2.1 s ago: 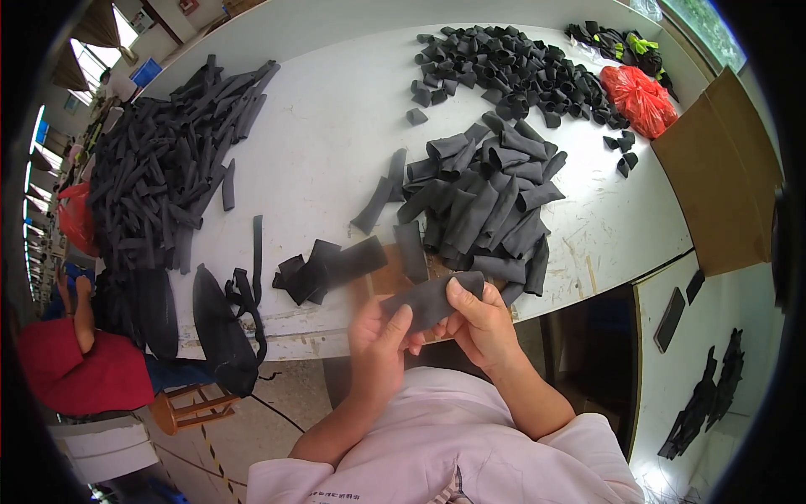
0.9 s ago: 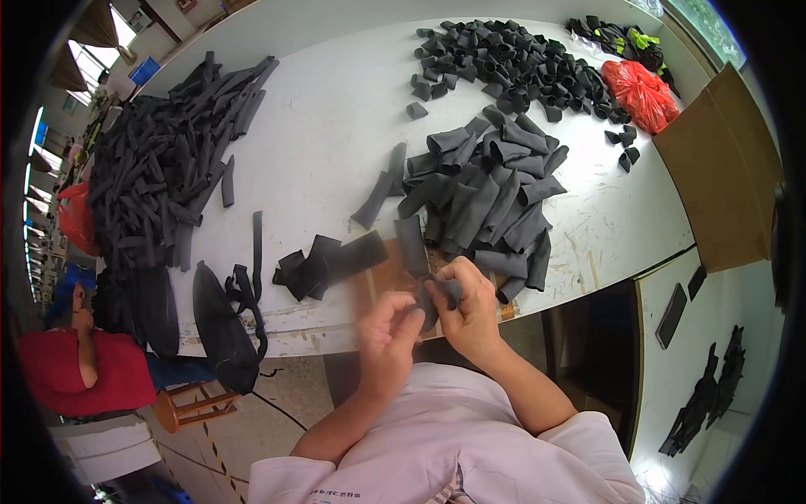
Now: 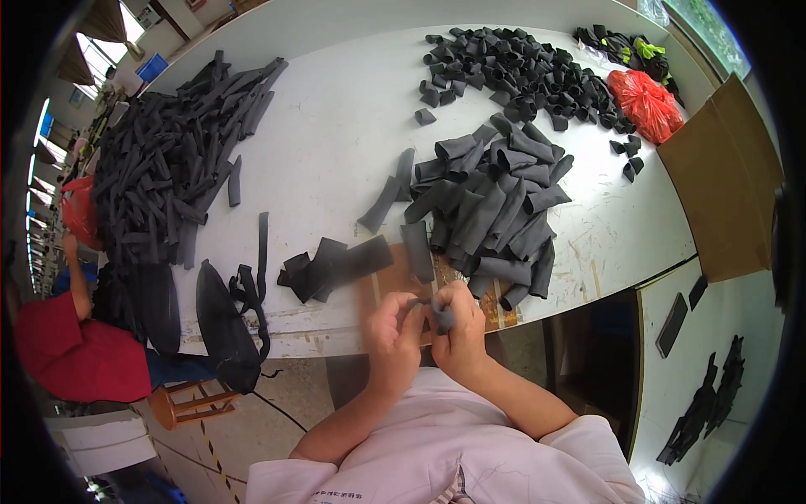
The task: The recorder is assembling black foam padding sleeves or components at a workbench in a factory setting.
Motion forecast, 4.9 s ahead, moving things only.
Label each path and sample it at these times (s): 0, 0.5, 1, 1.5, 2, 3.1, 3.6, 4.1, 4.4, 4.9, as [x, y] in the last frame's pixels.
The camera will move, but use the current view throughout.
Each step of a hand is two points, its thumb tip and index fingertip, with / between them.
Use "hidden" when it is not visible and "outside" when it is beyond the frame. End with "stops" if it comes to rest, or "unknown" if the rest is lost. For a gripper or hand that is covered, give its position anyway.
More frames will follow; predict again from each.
black foam sleeve: [436, 315] [447, 301] [521, 185] [506, 176] stops
black foam sleeve: hidden hidden hidden [295, 253] [370, 285] [354, 284] [361, 290] [362, 294] [367, 288] [392, 334]
black foam sleeve: hidden hidden hidden [316, 270] [398, 265] [395, 269] [375, 289] stops
left hand: [423, 308]/[425, 307] [418, 303]/[423, 302] [340, 271]/[334, 260] [293, 274]/[289, 276] [342, 292]/[346, 288] [345, 312]/[350, 307] [363, 316]/[357, 312] [365, 327]/[363, 313] [360, 315]/[358, 305] [390, 344]/[383, 326]
right hand: [435, 307]/[442, 295] [451, 284]/[448, 287] [525, 182]/[538, 182] [422, 334]/[425, 326] [376, 289]/[376, 292] [362, 296]/[363, 307] [367, 315]/[365, 306] [376, 315]/[380, 317] [380, 317]/[382, 323] [399, 330]/[407, 333]

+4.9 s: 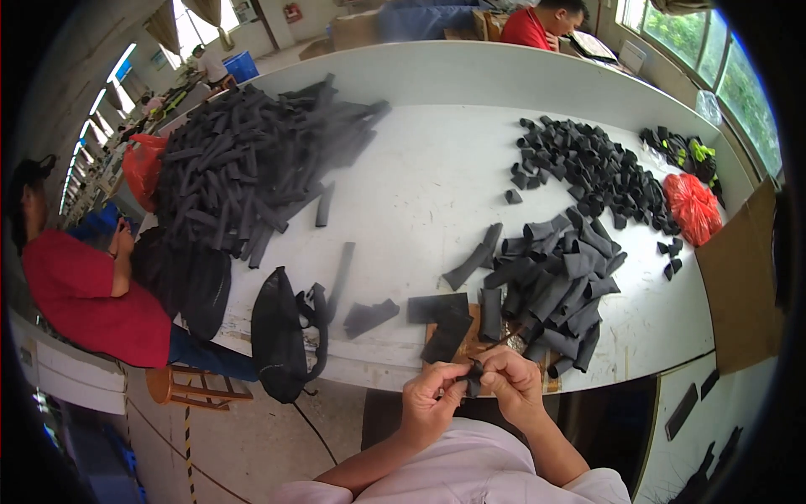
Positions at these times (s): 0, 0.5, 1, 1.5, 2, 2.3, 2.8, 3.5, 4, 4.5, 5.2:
black foam sleeve: [474, 377] [516, 381] [503, 354] [507, 343] [491, 337] [506, 338] [493, 341] hidden hidden hidden hidden
black foam sleeve: [437, 307] [437, 307] [437, 307] [437, 307] [437, 307] [437, 307] [437, 307] [437, 310] [459, 342] [471, 369] [472, 368]
left hand: [468, 386]/[467, 369] [507, 366]/[516, 346] [492, 335]/[502, 316] [504, 341]/[507, 322] [504, 340]/[504, 330] [522, 347]/[516, 343] [483, 330]/[490, 327] [410, 308]/[405, 305] [431, 365]/[433, 362] [446, 360]/[454, 359] [467, 364]/[464, 358]
right hand: [483, 374]/[487, 378] [537, 349]/[532, 359] [515, 333]/[508, 345] [508, 328]/[504, 334] [501, 354]/[509, 348] [496, 357]/[500, 348] [490, 356]/[503, 356] [524, 351]/[506, 368] [455, 364]/[453, 362] [492, 384]/[495, 362] [474, 373]/[477, 365]

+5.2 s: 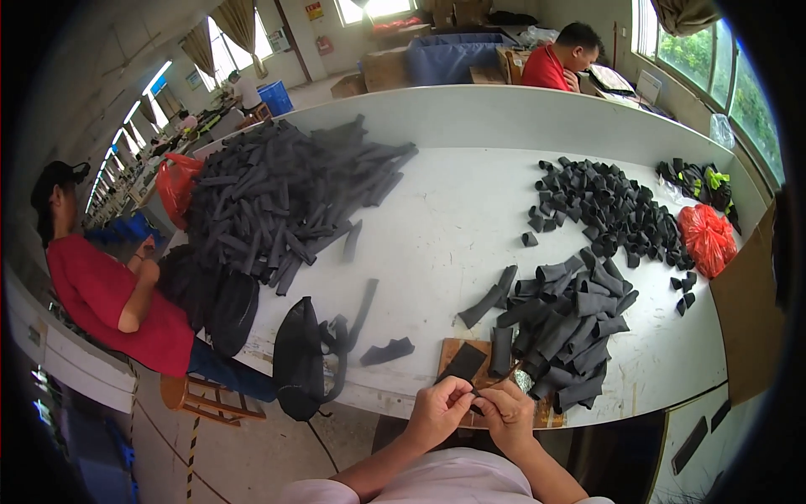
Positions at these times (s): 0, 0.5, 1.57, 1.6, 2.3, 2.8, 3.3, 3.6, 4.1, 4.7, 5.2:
black foam sleeve: [475, 398] [465, 397] [504, 397] [508, 394] [490, 352] [519, 379] [486, 361] [504, 366] [501, 371] [512, 373] [508, 374]
left hand: [470, 394]/[467, 389] [460, 397]/[462, 383] [498, 391]/[498, 387] [501, 383]/[500, 379] [472, 340]/[485, 331] [504, 368]/[504, 350] [475, 348]/[487, 343] [500, 366]/[498, 347] [496, 373]/[501, 366] [522, 383]/[521, 375] [516, 372]/[517, 368]
right hand: [476, 403]/[479, 395] [472, 394]/[471, 390] [511, 392]/[519, 398] [516, 389]/[523, 396] [507, 342]/[503, 358] [513, 354]/[507, 370] [504, 351]/[501, 370] [514, 357]/[507, 371] [504, 387]/[515, 382] [497, 387]/[501, 380] [492, 385]/[496, 376]

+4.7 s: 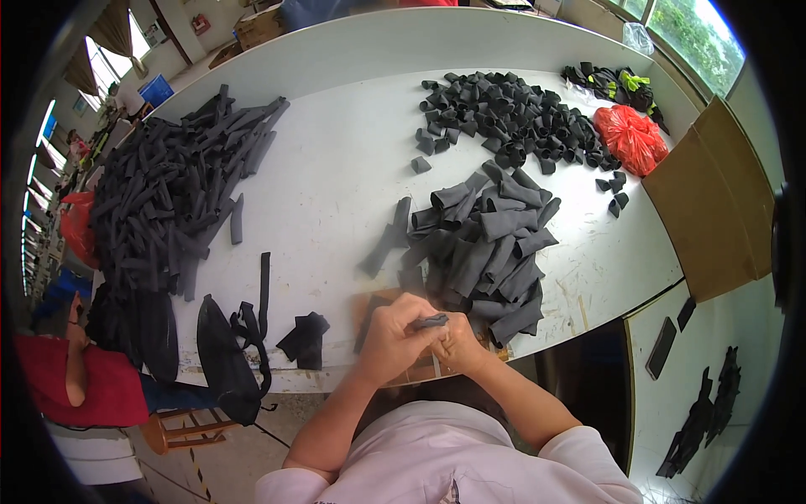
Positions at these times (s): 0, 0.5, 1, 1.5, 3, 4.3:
black foam sleeve: [428, 323] [423, 326] [425, 326] [405, 328] hidden hidden
black foam sleeve: [293, 341] [293, 341] [293, 341] [293, 341] [386, 350] [385, 354]
left hand: [441, 334]/[437, 325] [429, 324]/[430, 318] [435, 327]/[437, 322] [375, 321]/[390, 316] [353, 350]/[362, 348] [372, 359]/[375, 352]
right hand: [420, 338]/[422, 330] [415, 337]/[417, 327] [417, 340]/[422, 329] [413, 343]/[426, 335] [402, 364]/[399, 349] [410, 366]/[403, 352]

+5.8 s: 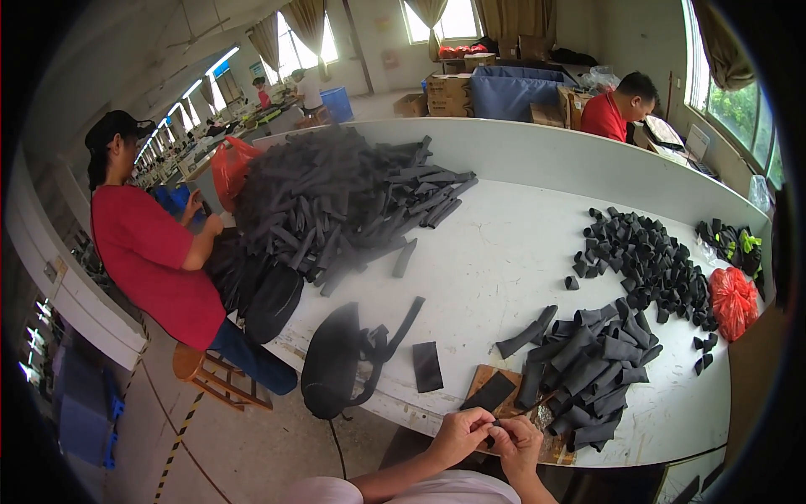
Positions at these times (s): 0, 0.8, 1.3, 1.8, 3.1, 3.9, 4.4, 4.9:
black foam sleeve: [494, 431] [494, 425] [493, 429] [492, 432] [499, 408] [502, 434] [514, 427] [538, 397]
left hand: [492, 426]/[491, 422] [492, 424]/[489, 421] [491, 423]/[487, 420] [490, 424]/[488, 420] [479, 429]/[481, 417] [489, 448]/[505, 421] [500, 424]/[500, 413] [529, 388]/[548, 376]
right hand: [494, 428]/[498, 426] [495, 426]/[498, 425] [498, 425]/[500, 426] [496, 429]/[498, 427] [496, 433]/[495, 438] [507, 436]/[507, 440] [520, 431]/[526, 430] [555, 392]/[550, 405]

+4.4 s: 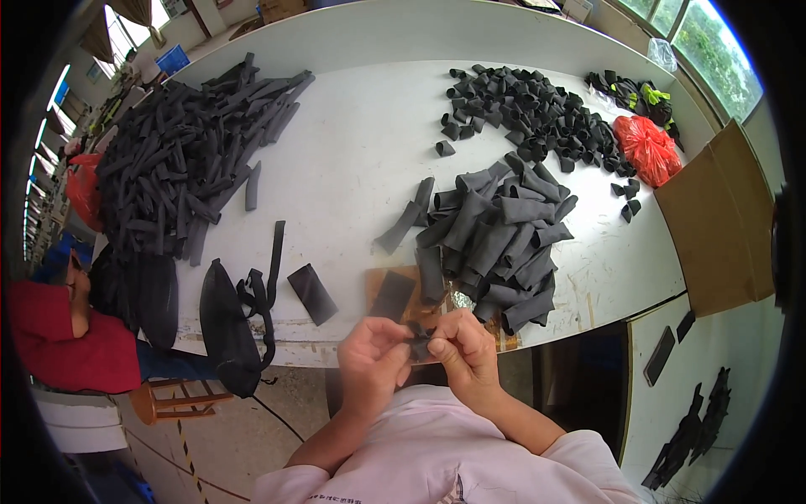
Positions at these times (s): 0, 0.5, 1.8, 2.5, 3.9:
black foam sleeve: [421, 341] [437, 296] [430, 300] [447, 301] hidden
left hand: [404, 342]/[396, 331] [419, 289]/[441, 266] [451, 309]/[453, 291] [458, 305]/[458, 296] [315, 288]/[308, 285]
right hand: [431, 345]/[437, 341] [456, 283]/[456, 300] [442, 312]/[449, 301] [438, 317]/[439, 300] [468, 314]/[463, 323]

